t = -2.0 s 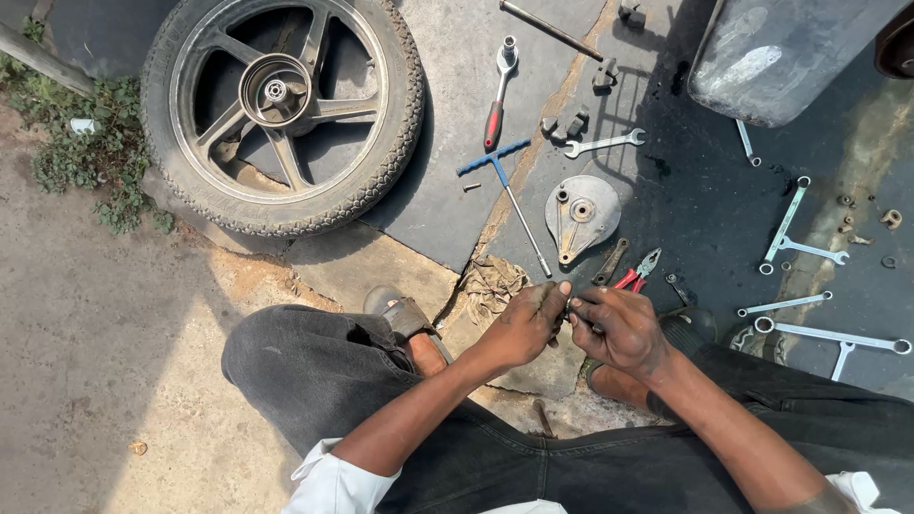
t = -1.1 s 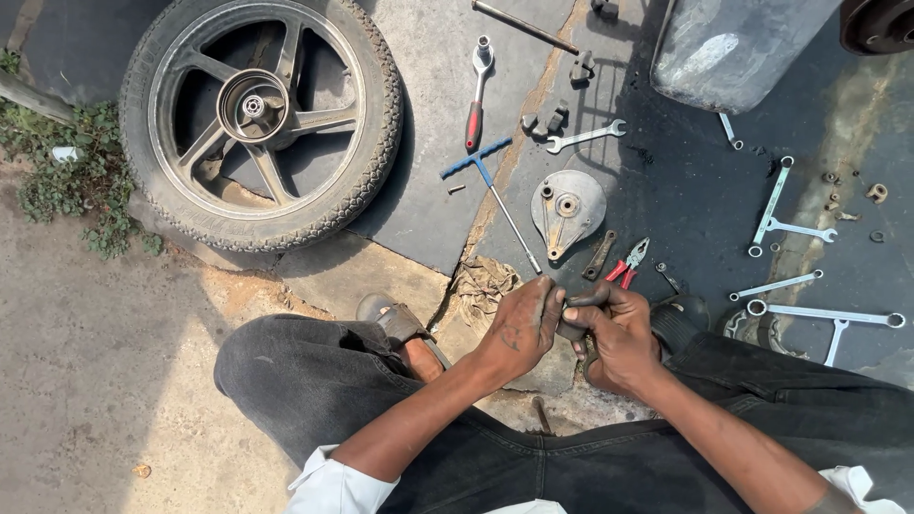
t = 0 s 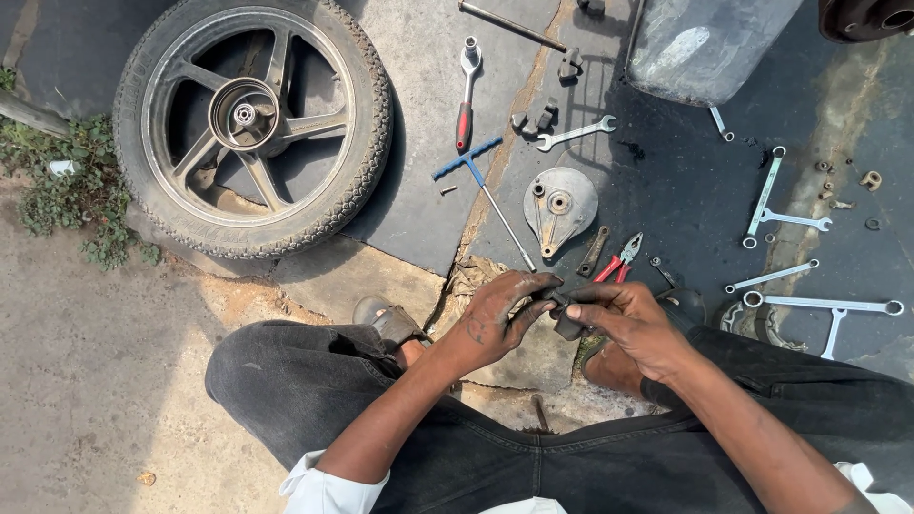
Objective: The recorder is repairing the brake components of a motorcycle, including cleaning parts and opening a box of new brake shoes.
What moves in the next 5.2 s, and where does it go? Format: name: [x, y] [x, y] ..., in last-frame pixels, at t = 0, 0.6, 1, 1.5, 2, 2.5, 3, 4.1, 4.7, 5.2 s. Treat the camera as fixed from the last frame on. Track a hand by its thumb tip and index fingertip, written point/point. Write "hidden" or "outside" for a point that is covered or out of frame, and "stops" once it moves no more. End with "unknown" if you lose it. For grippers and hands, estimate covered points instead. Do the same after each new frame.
dark piece of sandpaper: [568, 324] [563, 331] [572, 320] [566, 311] [567, 319] [571, 311] [567, 299] [576, 299] stops
left hand: [552, 312]/[555, 278] [555, 317]/[563, 288] [551, 297]/[546, 283] [552, 295]/[548, 279] [555, 299]/[549, 280] [545, 282]/[544, 292] [534, 273]/[546, 284] [546, 284]/[558, 296] [554, 276]/[565, 290] [533, 278]/[560, 288]
right hand: [575, 316]/[564, 303] [571, 323]/[560, 314] [562, 318]/[566, 296] [562, 317]/[563, 291] [571, 309]/[557, 308] [571, 303]/[553, 291] [578, 296]/[572, 281] [585, 313]/[570, 295] [598, 297]/[579, 282] [592, 293]/[587, 273]

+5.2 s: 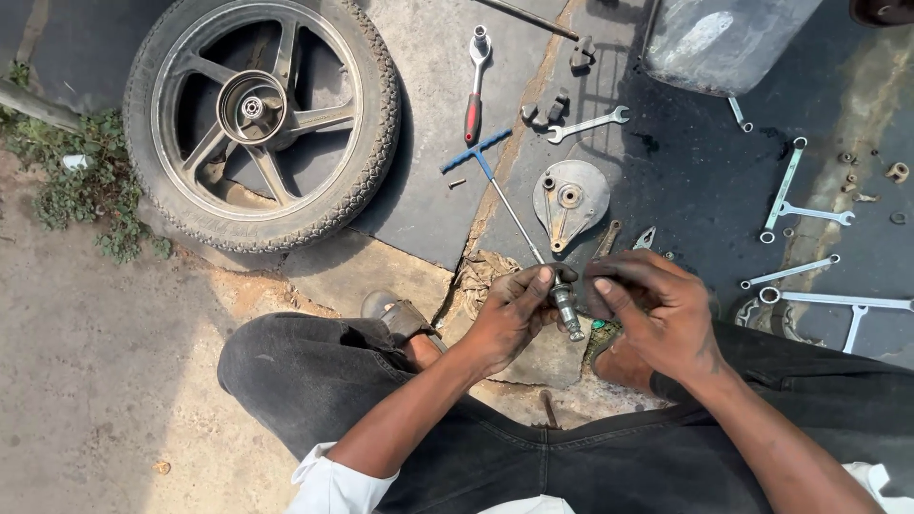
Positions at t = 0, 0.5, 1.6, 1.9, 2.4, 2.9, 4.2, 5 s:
metal brake cam shaft: [566, 306] [526, 294] [569, 278] [566, 288] [565, 295] [569, 304] [571, 302] [577, 311]
dark piece of sandpaper: [593, 297] [586, 290] [590, 288] [584, 297] [579, 300] [585, 312] [594, 318] [584, 333]
left hand: [545, 271]/[572, 282] [518, 264]/[546, 276] [558, 279]/[566, 260] [562, 286]/[566, 277] [555, 287]/[564, 298] [561, 295]/[570, 300] [568, 315]/[563, 288] [572, 311]/[562, 306]
right hand: [606, 288]/[601, 267] [585, 293]/[580, 281] [584, 303]/[588, 276] [580, 310]/[578, 284] [579, 320]/[574, 296] [583, 331]/[589, 302] [590, 308]/[580, 304] [588, 326]/[583, 318]

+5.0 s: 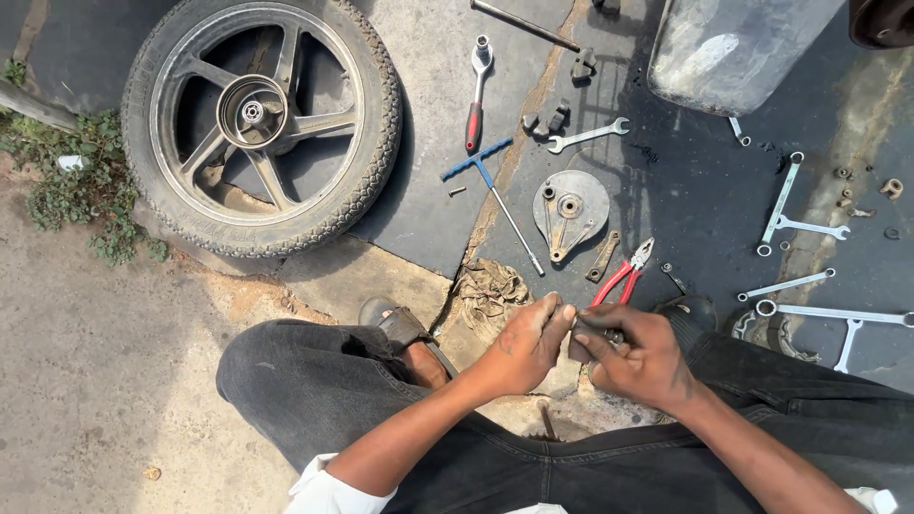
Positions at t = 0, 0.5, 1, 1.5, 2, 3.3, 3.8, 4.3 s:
dark piece of sandpaper: [583, 341] [584, 336] [583, 337] [576, 342] [590, 323] [597, 370] [588, 346] [585, 339]
left hand: [571, 319]/[561, 314] [572, 311]/[565, 329] [568, 314]/[557, 311] [567, 317]/[553, 296] [558, 293]/[548, 337] [577, 330]/[558, 334] [575, 314]/[560, 317] [571, 309]/[556, 310]
right hand: [587, 334]/[581, 326] [585, 331]/[584, 317] [578, 340]/[585, 334] [593, 319]/[574, 315] [587, 335]/[585, 318] [598, 339]/[592, 343] [589, 327]/[580, 333] [584, 324]/[579, 318]

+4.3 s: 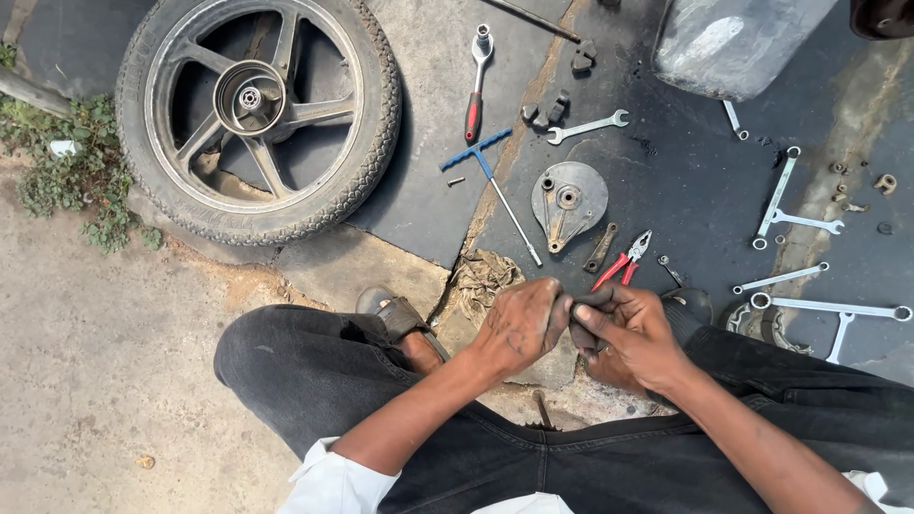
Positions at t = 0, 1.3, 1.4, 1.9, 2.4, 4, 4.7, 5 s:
metal brake cam shaft: [573, 308] [568, 305] [564, 307] [557, 314] [556, 326] [577, 310] [576, 318] [578, 328]
dark piece of sandpaper: [584, 330] [586, 318] [587, 317] [573, 322] [570, 335] [580, 341] [582, 338] [593, 356]
left hand: [570, 300]/[554, 301] [557, 287]/[553, 313] [554, 287]/[548, 322] [545, 297]/[550, 329] [550, 300]/[553, 322] [574, 297]/[566, 297] [569, 301]/[560, 320] [576, 312]/[559, 309]
right hand: [583, 315]/[578, 309] [590, 318]/[588, 299] [583, 326]/[587, 304] [572, 337]/[571, 315] [572, 353]/[567, 329] [591, 326]/[585, 320] [585, 332]/[583, 322] [592, 324]/[584, 332]

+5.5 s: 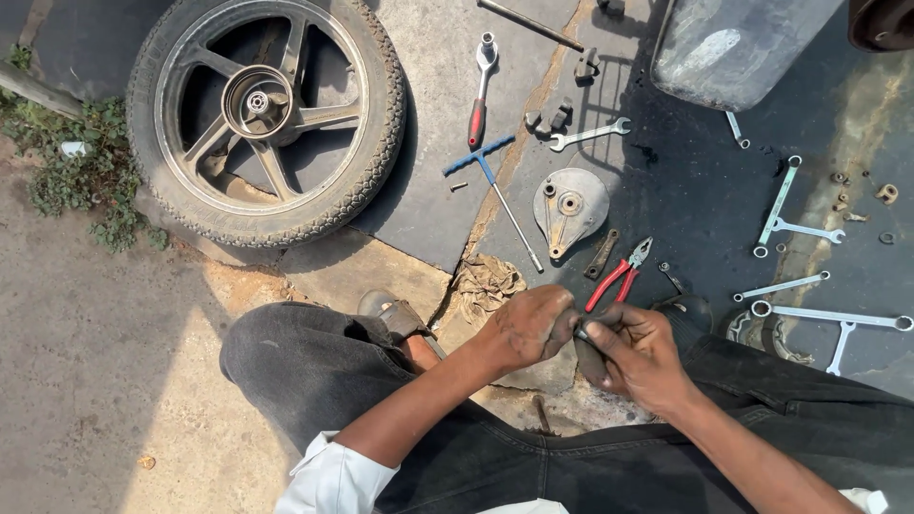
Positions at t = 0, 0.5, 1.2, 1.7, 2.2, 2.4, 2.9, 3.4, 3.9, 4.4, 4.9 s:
metal brake cam shaft: [580, 327] [583, 336] [570, 319] [566, 315] [569, 315] [568, 318] [568, 315] [573, 317] [575, 305] [579, 303] [587, 301]
dark piece of sandpaper: [591, 358] [609, 314] [590, 333] [583, 327] [584, 325] [584, 328] [587, 316] [589, 327] [588, 325] [593, 316] [599, 316]
left hand: [577, 314]/[566, 318] [556, 300]/[560, 326] [560, 301]/[557, 307] [556, 288]/[563, 325] [566, 283]/[563, 324] [569, 288]/[559, 325] [562, 285]/[555, 327] [567, 285]/[561, 326] [571, 277]/[558, 304] [573, 290]/[553, 296] [588, 300]/[566, 300]
right hand: [593, 333]/[584, 339] [621, 290]/[608, 301] [585, 344]/[586, 319] [576, 343]/[576, 320] [579, 331]/[585, 314] [578, 340]/[582, 320] [574, 329]/[576, 322] [575, 332]/[582, 330] [585, 310]/[591, 306] [601, 288]/[605, 302] [600, 294]/[608, 306]

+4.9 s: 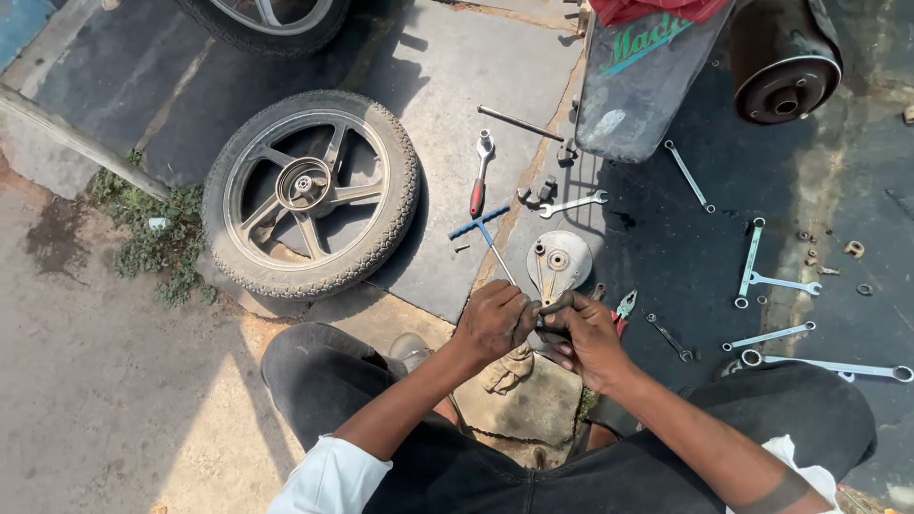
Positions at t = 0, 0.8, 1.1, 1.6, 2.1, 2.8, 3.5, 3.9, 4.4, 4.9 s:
metal brake cam shaft: [538, 316] [532, 310] [534, 308] [527, 306] [516, 304] [526, 309] [516, 303] stops
dark piece of sandpaper: [551, 331] [541, 315] [549, 319] [526, 319] [515, 313] [537, 327] [515, 317] [521, 315] [522, 317] [530, 320]
left hand: [536, 312]/[520, 314] [526, 286]/[525, 314] [529, 287]/[515, 319] [532, 286]/[529, 320] [524, 286]/[512, 319] stops
right hand: [550, 312]/[558, 322] [536, 330]/[533, 315] [544, 320]/[545, 312] [534, 318]/[537, 307] [516, 315]/[522, 300] [542, 303]/[540, 309] [517, 324]/[520, 309] [525, 313]/[528, 299] [525, 323]/[527, 309] [526, 313]/[527, 311]

